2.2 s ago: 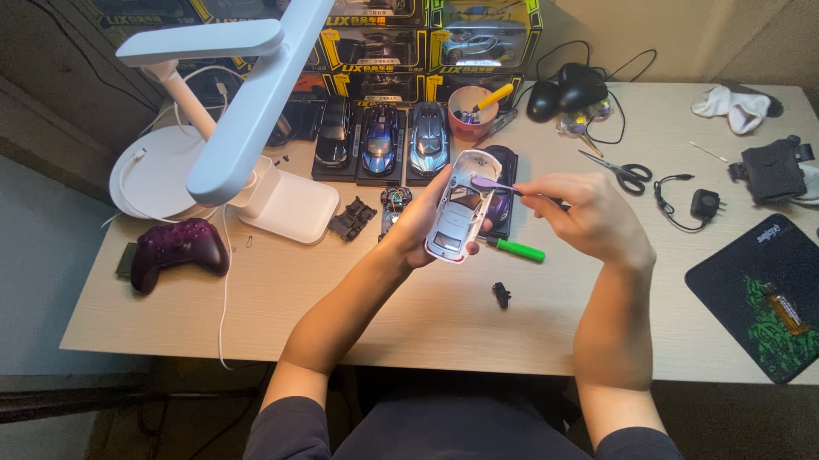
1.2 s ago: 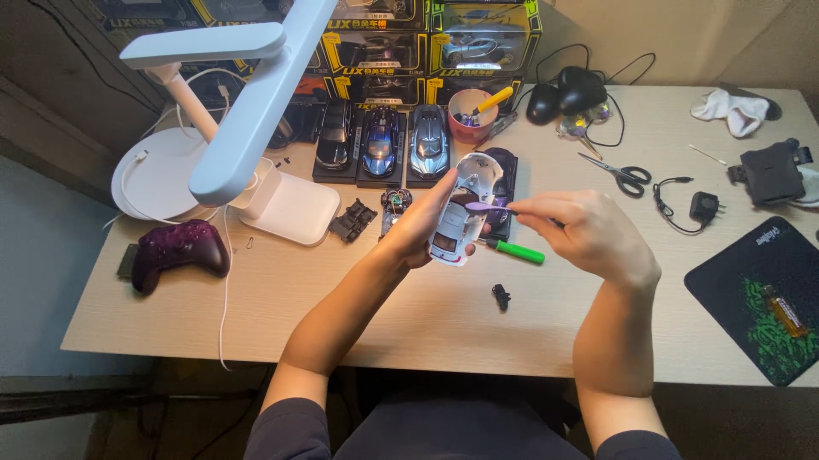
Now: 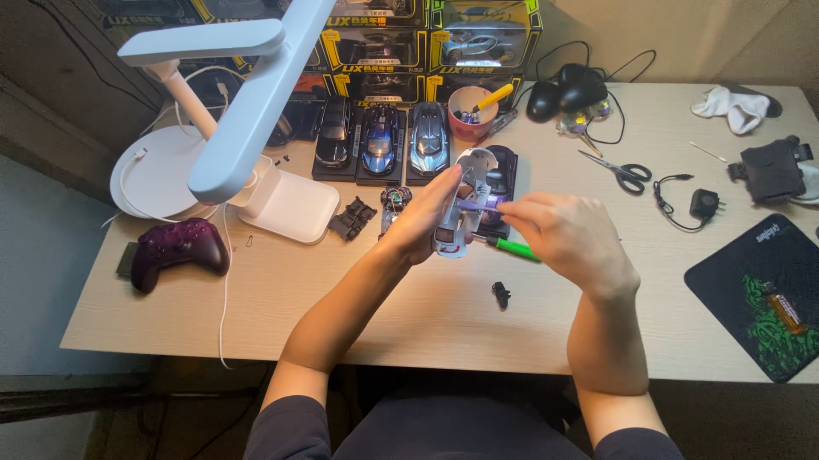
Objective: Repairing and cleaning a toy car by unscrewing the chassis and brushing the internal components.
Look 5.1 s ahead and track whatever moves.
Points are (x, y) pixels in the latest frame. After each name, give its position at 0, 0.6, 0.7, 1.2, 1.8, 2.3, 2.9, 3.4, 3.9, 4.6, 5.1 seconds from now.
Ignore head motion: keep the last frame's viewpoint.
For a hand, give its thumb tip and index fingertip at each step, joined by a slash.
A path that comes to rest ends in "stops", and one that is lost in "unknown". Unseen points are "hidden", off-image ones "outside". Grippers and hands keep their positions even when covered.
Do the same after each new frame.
purple toothbrush: (499, 211) (496, 220) (498, 215) (495, 219) (498, 214) (496, 219) (503, 207) (500, 198) (522, 195) (519, 193) (512, 188)
left hand: (465, 168)/(465, 168) (461, 170)/(468, 169) (466, 168)/(472, 169) (462, 167)/(465, 168) (461, 167)/(467, 168) (461, 166)/(466, 166) (465, 162)/(467, 165) (459, 163)/(466, 162) (445, 159)/(466, 178) (438, 154)/(467, 179) (443, 155)/(477, 180)
right hand: (508, 215)/(505, 214) (503, 221)/(503, 223) (506, 218)/(507, 219) (501, 222)/(499, 220) (509, 220)/(501, 215) (506, 222)/(497, 217) (510, 212)/(505, 208) (507, 204)/(500, 197) (533, 204)/(515, 187) (541, 205)/(523, 190) (530, 203)/(514, 193)

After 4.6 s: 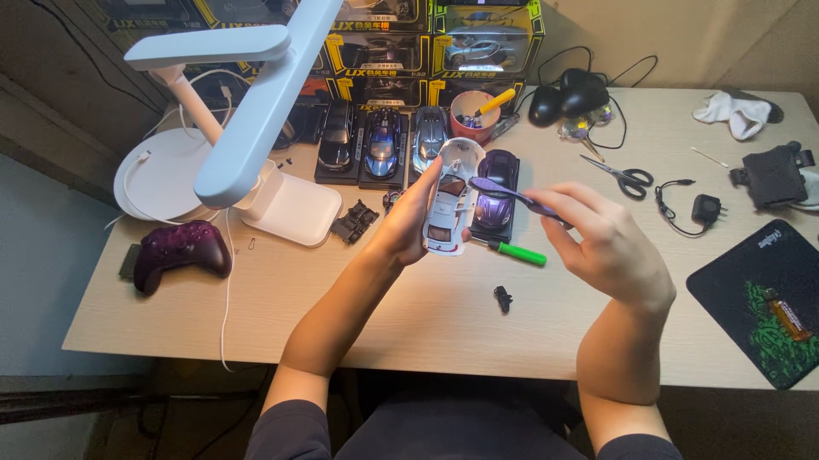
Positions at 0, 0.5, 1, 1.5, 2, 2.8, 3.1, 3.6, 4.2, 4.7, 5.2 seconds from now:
purple toothbrush: (521, 198) (514, 192) (509, 191) (505, 190) (510, 186) (520, 193) (518, 196) (515, 197) (512, 214) (504, 231) (496, 232)
left hand: (441, 158)/(469, 182) (445, 159)/(479, 185) (441, 154)/(479, 181) (443, 155)/(477, 182) (444, 155)/(477, 177) (440, 160)/(469, 182) (441, 155)/(472, 176) (438, 155)/(469, 180) (437, 155)/(470, 181) (440, 153)/(450, 160) (435, 156)/(446, 160)
right hand: (543, 210)/(525, 194) (532, 208)/(516, 197) (525, 210)/(509, 200) (522, 206)/(508, 199) (524, 204)/(509, 195) (533, 212)/(523, 202) (533, 214)/(522, 207) (531, 215)/(517, 205) (531, 226)/(516, 220) (525, 239)/(504, 236) (514, 240)/(496, 234)

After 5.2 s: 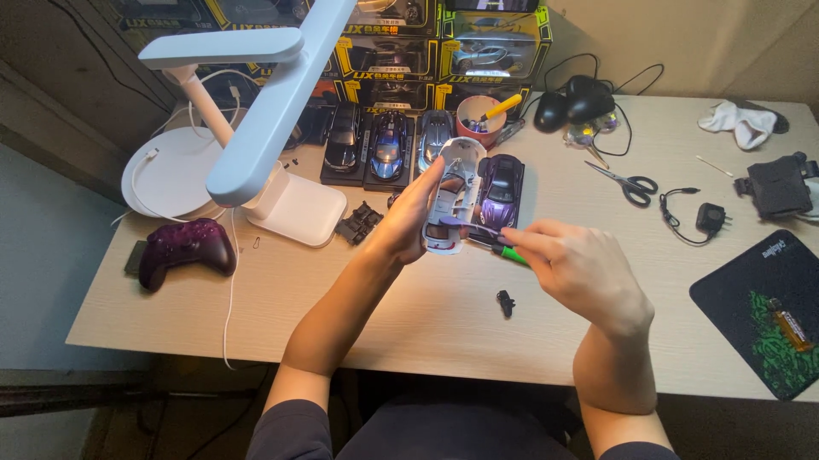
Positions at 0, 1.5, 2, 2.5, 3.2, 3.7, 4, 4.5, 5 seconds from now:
white toy car body shell: (453, 195) (401, 178) (412, 173) (458, 184) (462, 194) (458, 201) stops
purple toothbrush: (502, 236) (476, 232) (497, 244) (539, 213) (548, 185) (512, 217) (511, 217) (510, 218) (483, 248)
left hand: (442, 160)/(452, 164) (353, 162)/(420, 144) (371, 163)/(419, 144) (460, 191)/(465, 147) (481, 222)/(471, 164) (441, 182)/(482, 166) (434, 162)/(475, 165) stops
right hand: (519, 244)/(502, 239) (502, 246)/(480, 230) (518, 256)/(500, 245) (554, 230)/(547, 207) (568, 202)/(557, 185) (535, 225)/(513, 225) (532, 233)/(513, 231) (530, 236)/(511, 231) (510, 253)/(482, 249)

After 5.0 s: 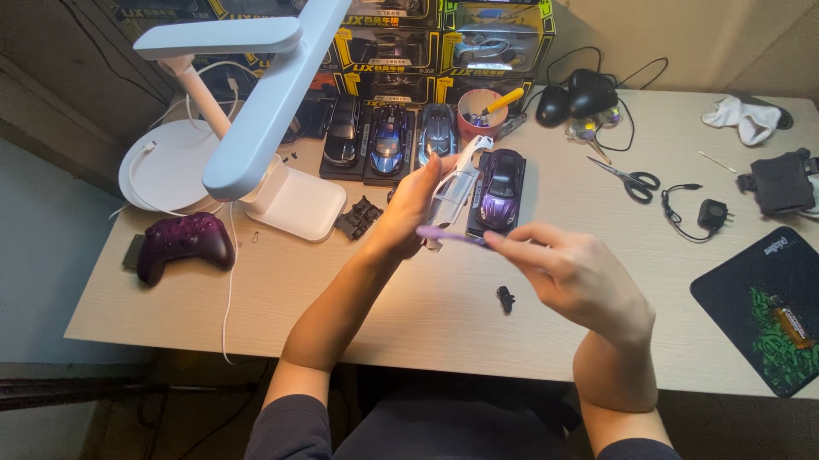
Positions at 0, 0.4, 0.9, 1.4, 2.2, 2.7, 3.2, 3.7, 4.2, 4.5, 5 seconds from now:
white toy car body shell: (456, 192) (455, 190) (456, 189) (455, 191) (440, 180) (431, 195) stops
purple toothbrush: (485, 243) (500, 223) (492, 234) (492, 240) (575, 174) (532, 178) (516, 186) (520, 185) (520, 190) (484, 248) (489, 254)
left hand: (436, 155)/(473, 155) (435, 155)/(471, 154) (443, 154)/(475, 155) (446, 162)/(477, 160) (421, 145)/(463, 159) (426, 148)/(464, 189) (429, 149)/(462, 193) (426, 151)/(462, 202) (429, 149)/(466, 195) (427, 152)/(466, 200) (431, 148)/(470, 208)
right hand: (512, 247)/(484, 243) (520, 236)/(501, 233) (519, 245)/(500, 240) (517, 246)/(495, 240) (589, 194)/(584, 172) (546, 191)/(532, 176) (532, 203)/(514, 195) (535, 200)/(517, 198) (535, 206)/(517, 198) (510, 250)/(490, 248) (513, 251)/(493, 252)

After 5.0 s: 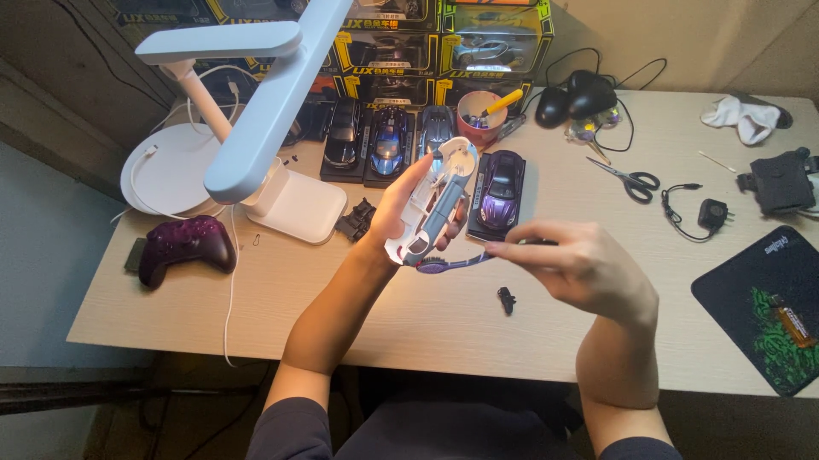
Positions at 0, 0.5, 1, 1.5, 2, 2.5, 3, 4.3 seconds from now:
white toy car body shell: (433, 202) (430, 197) (427, 200) (413, 261) (459, 279) (459, 277) (466, 274) (459, 271)
purple toothbrush: (488, 256) (505, 223) (607, 174) (708, 178) (705, 186) (679, 182) (625, 126) (694, 168)
left hand: (429, 150)/(469, 209) (423, 148)/(462, 193) (408, 147)/(467, 179) (419, 253)/(430, 256) (475, 298)/(460, 273) (474, 296)/(461, 270) (482, 291)/(476, 265) (474, 288)/(462, 271)
right hand: (512, 252)/(492, 253) (521, 229)/(507, 229) (613, 192)/(613, 172) (702, 207)/(709, 185) (700, 208)/(703, 189) (681, 194)/(679, 181) (634, 141)/(632, 128) (698, 183)/(702, 170)

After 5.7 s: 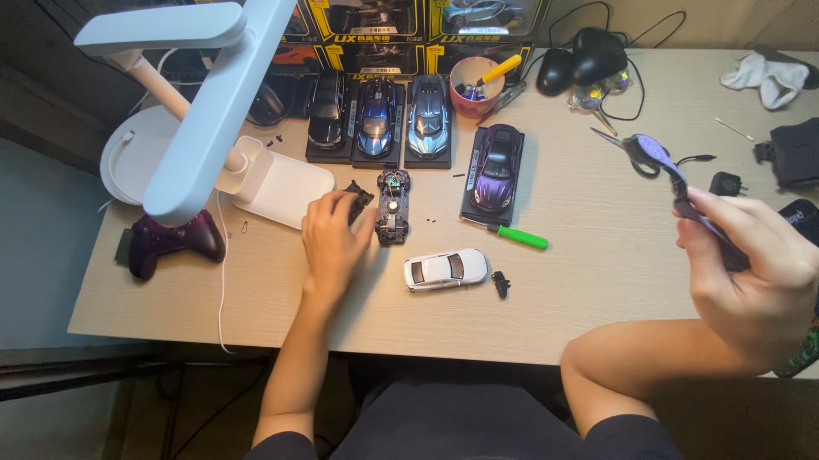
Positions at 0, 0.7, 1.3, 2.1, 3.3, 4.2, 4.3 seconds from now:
purple toothbrush: (681, 195) (653, 203) (633, 203) (519, 192) (452, 175) (453, 168) (446, 184)
black toy car seat insert: (356, 201) (354, 198) (371, 133) (398, 175) (410, 188) stops
left hand: (373, 213)/(357, 197) (359, 216)/(347, 197) (369, 154)/(371, 129) (374, 157)/(415, 157) (389, 166)/(419, 170) (380, 162)/(420, 167) (382, 165)/(420, 175)
right hand: (689, 211)/(691, 189) (668, 219)/(664, 197) (648, 220)/(645, 198) (543, 210)/(529, 187) (471, 183)/(455, 181) (472, 176)/(454, 168) (463, 192)/(447, 188)

